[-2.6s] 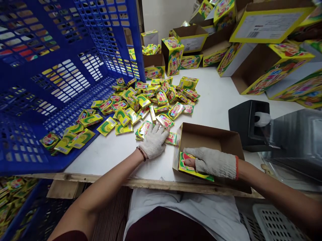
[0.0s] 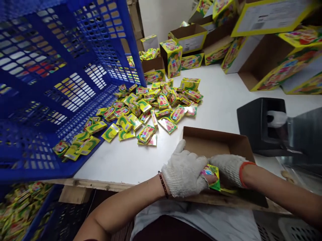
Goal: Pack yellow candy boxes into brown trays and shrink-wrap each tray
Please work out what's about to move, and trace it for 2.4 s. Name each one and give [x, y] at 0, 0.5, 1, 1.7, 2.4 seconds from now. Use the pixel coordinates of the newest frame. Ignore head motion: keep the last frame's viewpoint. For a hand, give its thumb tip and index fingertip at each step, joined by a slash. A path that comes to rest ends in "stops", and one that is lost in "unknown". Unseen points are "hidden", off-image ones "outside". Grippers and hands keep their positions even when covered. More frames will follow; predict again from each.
stack of yellow candy boxes: [211, 177] [196, 172] stops
stack of yellow candy boxes: hidden [144, 128] [143, 148] [143, 175] [139, 177]
left hand: [214, 176]/[202, 167] [148, 135]/[138, 122] [145, 150]/[144, 140] [131, 142]/[131, 138] [119, 148]/[121, 149]

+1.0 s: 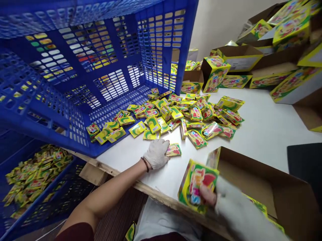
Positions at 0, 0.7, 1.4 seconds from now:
stack of yellow candy boxes: [171, 153] [162, 180] [158, 180]
left hand: [168, 155]/[169, 146] [155, 143]/[156, 139] [146, 146]/[146, 146]

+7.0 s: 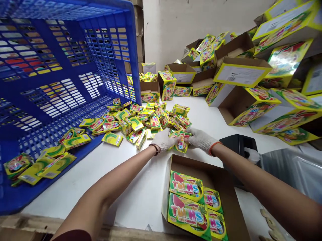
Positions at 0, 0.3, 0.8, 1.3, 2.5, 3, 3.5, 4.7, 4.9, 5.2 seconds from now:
stack of yellow candy boxes: [180, 140] [173, 141] [152, 158] [126, 153] [114, 170] [118, 197] [117, 202] [116, 216] [182, 213] [204, 172]
left hand: [179, 139]/[171, 136] [173, 145]/[167, 142] [148, 147]/[154, 151] [124, 152]/[126, 145] [109, 162]/[129, 151] [108, 229]/[117, 170] [111, 187]/[118, 165] [93, 177]/[117, 172] unknown
right hand: [184, 140]/[182, 136] [183, 139]/[181, 133] [172, 149]/[159, 148] [144, 137]/[143, 138] [127, 159]/[102, 160] [109, 222]/[142, 170] [122, 220]/[128, 182] [120, 236]/[120, 199] outside/[180, 186] [216, 176]/[198, 158]

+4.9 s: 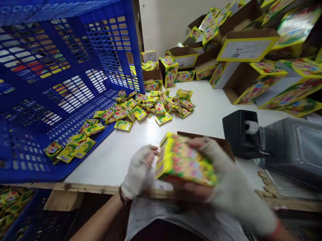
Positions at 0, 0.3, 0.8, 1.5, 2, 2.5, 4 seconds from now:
stack of yellow candy boxes: [185, 161] [204, 139] [199, 144] [191, 144] [186, 144] [187, 139] [183, 144]
yellow candy box: hidden hidden hidden [187, 104] [187, 104] [187, 104] [193, 121]
right hand: [179, 181]/[183, 145] [213, 138]/[200, 131] [202, 144]/[192, 137] [189, 142]/[189, 140] [188, 141]/[191, 139] [192, 139]/[188, 147] [200, 119]/[191, 115]

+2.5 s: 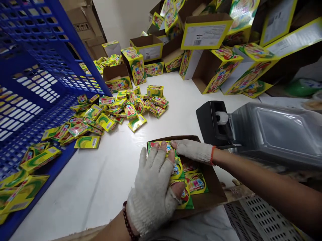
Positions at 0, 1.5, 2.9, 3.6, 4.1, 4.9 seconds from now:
stack of yellow candy boxes: [162, 147] [157, 155] stops
yellow candy box: [160, 102] [169, 119] [175, 154] [181, 151] [179, 157] [179, 157]
yellow candy box: [88, 142] [88, 142] [88, 142] [88, 142] [91, 141] [205, 192]
left hand: [183, 184]/[174, 155] [182, 193]/[168, 162] [175, 189]/[169, 162] [181, 196]/[172, 161] [86, 147]/[93, 138] [163, 193]/[159, 168]
right hand: [168, 144]/[167, 152] [175, 116]/[166, 112] [182, 153]/[179, 152] [186, 164]/[179, 157] [203, 163]/[203, 142] [214, 182]/[207, 180]

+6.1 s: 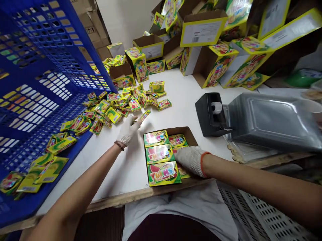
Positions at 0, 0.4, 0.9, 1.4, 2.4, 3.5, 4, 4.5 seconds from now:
yellow candy box: [143, 117] [171, 127] [181, 152] [178, 153] [183, 153] stops
yellow candy box: hidden hidden hidden [117, 114] [184, 124] [176, 143] [174, 139] [175, 142]
yellow candy box: hidden hidden hidden hidden hidden hidden [101, 118] [124, 123]
left hand: [141, 120]/[139, 119] [161, 125]/[169, 131] [126, 121]/[125, 117] [116, 114]/[116, 111] [171, 127]/[166, 114] [166, 141]/[165, 132] [106, 116]/[99, 108] [116, 121]/[112, 117]

